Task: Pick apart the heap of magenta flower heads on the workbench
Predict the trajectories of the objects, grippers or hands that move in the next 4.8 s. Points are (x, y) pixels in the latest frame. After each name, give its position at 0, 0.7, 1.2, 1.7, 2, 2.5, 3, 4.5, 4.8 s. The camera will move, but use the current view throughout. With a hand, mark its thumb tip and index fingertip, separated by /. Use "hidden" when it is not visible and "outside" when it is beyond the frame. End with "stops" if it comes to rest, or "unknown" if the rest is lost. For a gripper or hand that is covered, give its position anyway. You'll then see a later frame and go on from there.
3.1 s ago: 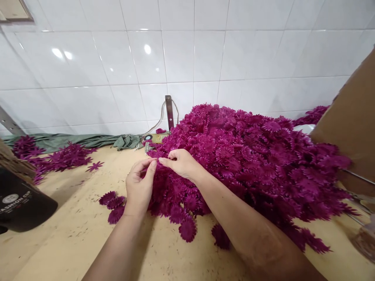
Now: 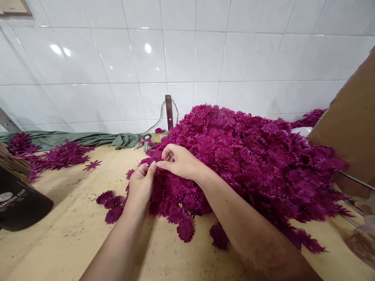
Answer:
heap of magenta flower heads: (246, 164) (246, 164) (246, 164) (246, 164) (246, 164) (246, 164) (237, 161) (215, 161) (214, 162)
small stack of magenta flower heads: (155, 162) (159, 160) (152, 162) (152, 162) (153, 161) (154, 160) (148, 164) (160, 167) (159, 166)
left hand: (160, 162)/(154, 172) (164, 163)/(159, 172) (158, 165)/(154, 166) (158, 168)/(153, 166) (159, 165)/(154, 168) (158, 169)/(150, 166) (154, 160)/(150, 167) (165, 170)/(163, 174) (164, 170)/(163, 172)
right hand: (156, 166)/(163, 159) (163, 162)/(164, 162) (206, 137)/(202, 132) (164, 156)/(162, 156) (154, 165)/(156, 162) (149, 167)/(157, 157) (167, 202)/(166, 160) (213, 135)/(206, 131) (241, 119)/(237, 113)

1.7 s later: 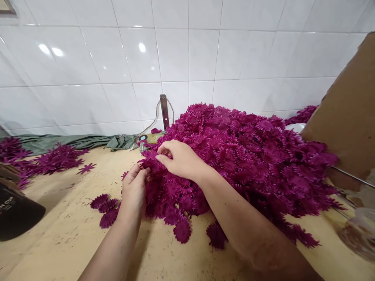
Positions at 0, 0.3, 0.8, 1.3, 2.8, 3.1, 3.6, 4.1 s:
heap of magenta flower heads: (240, 162) (240, 162) (240, 162) (232, 160) (212, 160) (211, 161) (208, 162) (213, 159)
small stack of magenta flower heads: (147, 163) (148, 162) (149, 162) (142, 166) (156, 168) (155, 168) (153, 165) (149, 163)
left hand: (153, 169)/(148, 168) (154, 167)/(149, 170) (153, 170)/(146, 168) (149, 161)/(146, 168) (161, 171)/(159, 175) (160, 171)/(159, 173) (159, 169)/(158, 173) (155, 168)/(154, 170)
right hand: (158, 157)/(158, 157) (149, 167)/(151, 163) (144, 169)/(152, 158) (163, 204)/(162, 160) (208, 134)/(202, 130) (237, 118)/(232, 112) (238, 141)/(241, 131) (256, 131)/(257, 130)

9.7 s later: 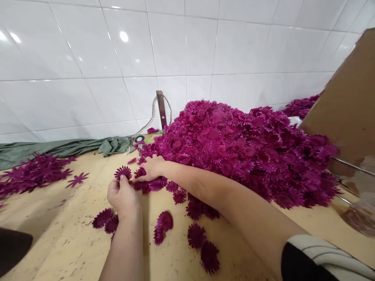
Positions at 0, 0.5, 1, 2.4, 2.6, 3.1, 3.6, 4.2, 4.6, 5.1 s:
small stack of magenta flower heads: (123, 174) (145, 170) (149, 171) hidden (156, 171) (162, 172) (177, 172) stops
left hand: (124, 175)/(126, 181) (145, 173)/(147, 178) (151, 175)/(151, 180) unknown
right hand: (134, 185)/(141, 167) (163, 246)/(156, 194) (187, 199)/(185, 199) outside/(184, 267) (189, 220)/(184, 216) (168, 180)/(173, 170) (177, 175)/(181, 174) (211, 142)/(206, 139) (184, 163)/(181, 168) (179, 175)/(180, 175)

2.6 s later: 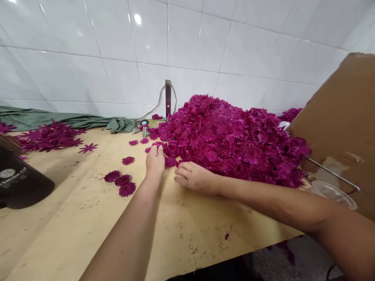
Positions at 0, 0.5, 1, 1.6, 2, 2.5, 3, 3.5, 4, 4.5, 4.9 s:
small stack of magenta flower heads: (158, 146) (163, 146) (176, 147) (178, 146) (177, 150) (177, 147) (176, 147) (174, 148) (177, 148) (168, 146) (180, 147)
left hand: (160, 146)/(161, 153) (170, 146)/(165, 156) (182, 149)/(176, 155) (184, 148)/(176, 154) (181, 154)/(178, 154) (183, 149)/(176, 154) (180, 145)/(176, 154) (180, 145)/(172, 155) (180, 142)/(171, 154) (171, 144)/(164, 150) (183, 148)/(177, 150)
right hand: (180, 185)/(176, 183) (167, 154)/(172, 148) (175, 150)/(178, 148) (207, 129)/(203, 126) (182, 142)/(178, 146) (177, 150)/(178, 150) (176, 153)/(179, 151) (174, 150)/(175, 151) (178, 145)/(184, 147) (209, 128)/(211, 128) (181, 150)/(184, 144)

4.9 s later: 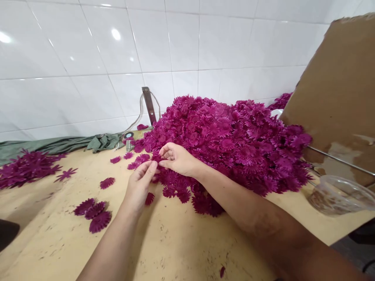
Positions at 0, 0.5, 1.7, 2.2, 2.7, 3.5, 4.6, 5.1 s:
small stack of magenta flower heads: (156, 161) (153, 160) (149, 162) (155, 163) (155, 164) (153, 160) hidden hidden
dark magenta flower head: (84, 207) (84, 207) (84, 207) (84, 207) (84, 207) (84, 207) (75, 209) (53, 225)
left hand: (157, 163)/(155, 164) (157, 163)/(148, 173) (151, 167)/(148, 165) (157, 164)/(153, 172) (156, 162)/(150, 178) (159, 165)/(152, 173) (177, 177)/(180, 180) (169, 175)/(176, 172)
right hand: (159, 164)/(162, 156) (154, 165)/(159, 157) (179, 151)/(172, 152) (156, 167)/(160, 164) (157, 167)/(160, 168) (155, 160)/(158, 162) (86, 216)/(88, 205) (58, 226)/(85, 209)

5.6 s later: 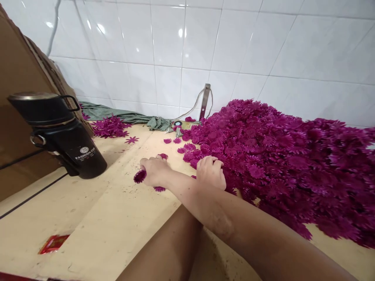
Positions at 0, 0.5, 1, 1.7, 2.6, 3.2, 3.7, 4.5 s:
dark magenta flower head: (140, 176) (157, 147) (227, 146) (228, 150) (226, 154) stops
left hand: (219, 171)/(223, 167) (214, 168)/(219, 164) (213, 150)/(210, 159) (213, 148)/(206, 161) (216, 150)/(205, 158) (214, 150)/(206, 158) (217, 151)/(208, 153) (212, 151)/(206, 154)
right hand: (146, 182)/(141, 175) (160, 153)/(162, 155) (214, 147)/(218, 154) (209, 153)/(213, 159) (209, 153)/(217, 160) (208, 154)/(204, 156) (216, 146)/(213, 155) (206, 155)/(206, 163)

